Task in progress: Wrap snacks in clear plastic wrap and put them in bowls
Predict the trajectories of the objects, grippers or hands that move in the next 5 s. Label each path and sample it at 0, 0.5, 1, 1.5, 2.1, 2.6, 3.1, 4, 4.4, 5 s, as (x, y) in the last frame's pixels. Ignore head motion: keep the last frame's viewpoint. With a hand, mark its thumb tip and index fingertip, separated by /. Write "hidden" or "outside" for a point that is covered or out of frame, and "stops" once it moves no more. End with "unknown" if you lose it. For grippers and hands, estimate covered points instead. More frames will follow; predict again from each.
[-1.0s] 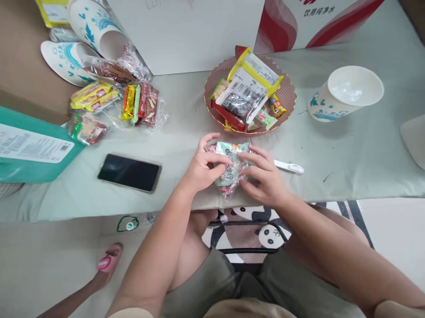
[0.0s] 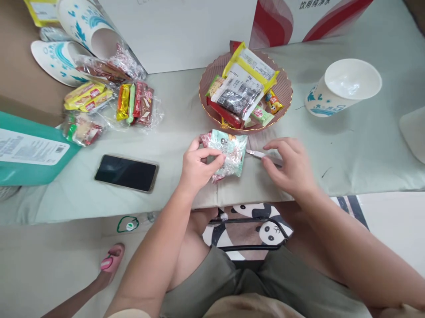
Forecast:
mint-green and red snack packets: (226, 154) (230, 158) (245, 163) (255, 168) (242, 157) (243, 161) (250, 164) (251, 163) (251, 168) (252, 169)
clear plastic wrap: (226, 159) (230, 161) (245, 167) (255, 172) (243, 163) (244, 168) (251, 170) (260, 173) (259, 189) (266, 165)
white utility knife: (267, 158) (270, 173) (260, 185) (268, 194) (265, 201) (280, 212) (289, 192) (309, 150) stops
left hand: (224, 156)/(223, 157) (225, 160)/(217, 143) (243, 167)/(240, 155) (252, 171)/(248, 161) (236, 158)/(230, 149) (239, 159)/(226, 150) (245, 162)/(234, 152) (246, 157)/(235, 151) (245, 155)/(238, 154) unknown
right hand: (263, 159)/(261, 153) (262, 167)/(264, 169) (254, 173)/(253, 176) (258, 182)/(264, 198) (250, 192)/(266, 207) (261, 203)/(282, 211) unknown

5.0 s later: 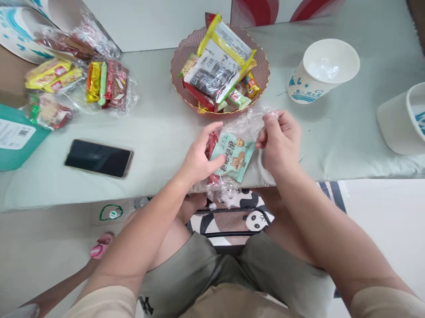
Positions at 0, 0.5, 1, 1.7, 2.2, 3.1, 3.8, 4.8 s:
mint-green and red snack packets: (224, 156) (225, 156) (224, 158) (230, 152) (226, 151) (216, 153) (235, 157) (289, 140)
clear plastic wrap: (239, 153) (234, 158) (228, 162) (233, 161) (228, 159) (222, 145) (214, 163) (214, 153)
right hand: (264, 112)/(264, 125) (240, 148)/(235, 137) (244, 150)/(241, 155) (256, 160)/(238, 150) (259, 164)/(243, 169) (210, 169)/(208, 140) (225, 164)/(232, 131) (284, 138)/(284, 122)

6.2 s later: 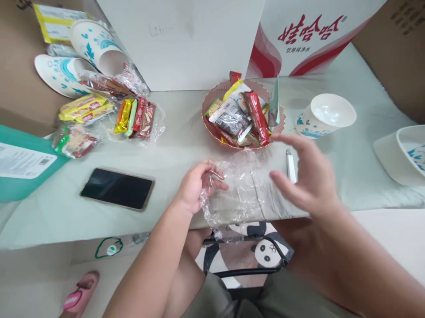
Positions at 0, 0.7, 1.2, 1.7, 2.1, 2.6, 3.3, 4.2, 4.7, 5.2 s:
clear plastic wrap: (236, 193) (251, 196) (250, 184) (233, 173) (244, 175) (247, 177) (256, 179) (265, 192) (252, 185) (274, 203)
left hand: (215, 166)/(211, 171) (225, 172)/(219, 166) (219, 161)/(214, 157) (186, 141)/(189, 148) (209, 154)/(206, 157) (196, 148)/(193, 156) (214, 173)/(213, 157) (207, 156)/(200, 157) (203, 144)/(195, 148) (228, 192)/(242, 169)
right hand: (266, 166)/(272, 130) (292, 160)/(294, 163) (298, 157)/(296, 162) (282, 168)/(283, 173) (297, 154)/(295, 160) (311, 161)/(311, 159) (306, 167)/(317, 150) (310, 187)/(319, 186) (289, 190)/(290, 186) (293, 186)/(291, 185)

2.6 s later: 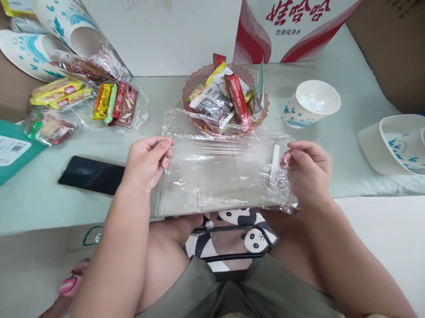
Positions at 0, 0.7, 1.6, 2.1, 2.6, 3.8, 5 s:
clear plastic wrap: (226, 166) (234, 167) (239, 180) (230, 174) (250, 191) (230, 173) (238, 171)
left hand: (174, 136)/(172, 144) (193, 161)/(191, 145) (177, 142)/(174, 144) (179, 131)/(173, 136) (194, 177)/(220, 158) (216, 170)/(230, 161) (229, 175)/(223, 159)
right hand: (289, 150)/(289, 148) (284, 156)/(295, 139) (283, 174)/(294, 175) (265, 179)/(269, 176) (267, 174)/(267, 174) (244, 167)/(243, 162) (242, 170)/(249, 165)

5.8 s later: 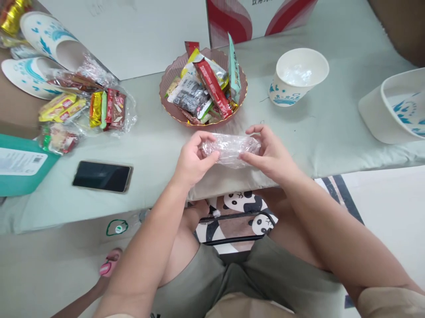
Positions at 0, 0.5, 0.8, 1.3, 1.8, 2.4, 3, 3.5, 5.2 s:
clear plastic wrap: (230, 148) (272, 116) (328, 60) (294, 51) (311, 64) (297, 69) stops
wrapped yellow and white snack packets: (62, 108) (62, 108) (62, 108) (62, 108) (62, 108) (62, 108) (62, 108) (57, 117) (25, 70)
left hand: (223, 153)/(213, 139) (260, 122)/(257, 125) (331, 58)/(322, 69) (287, 63)/(294, 53) (297, 75)/(303, 68) (238, 130)/(239, 143) (97, 133)/(116, 145) (75, 148)/(81, 155) (73, 148)/(70, 157)
right hand: (240, 154)/(245, 138) (276, 118)/(285, 117) (351, 62)/(317, 60) (366, 73)/(334, 72) (360, 74)/(327, 76) (307, 82)/(305, 99) (123, 163)/(121, 170) (78, 121)/(46, 120) (22, 89)/outside

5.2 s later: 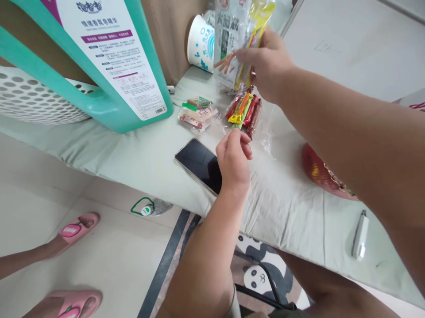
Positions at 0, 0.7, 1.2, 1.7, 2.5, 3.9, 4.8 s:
wrapped yellow and white snack packets: (242, 42) (283, 55) (298, 87) (324, 187) (368, 238) (343, 222) (339, 218)
left hand: (237, 131)/(247, 144) (243, 125)/(241, 133) (289, 128)/(263, 135) (335, 178)/(334, 174) (395, 303)/(378, 217) (344, 260)/(345, 210) (352, 232)/(327, 194)
right hand: (239, 57)/(242, 40) (289, 62)/(277, 68) (293, 92)/(288, 92) (317, 193)/(310, 177) (387, 233)/(353, 219) (364, 243)/(349, 240) (369, 254)/(374, 259)

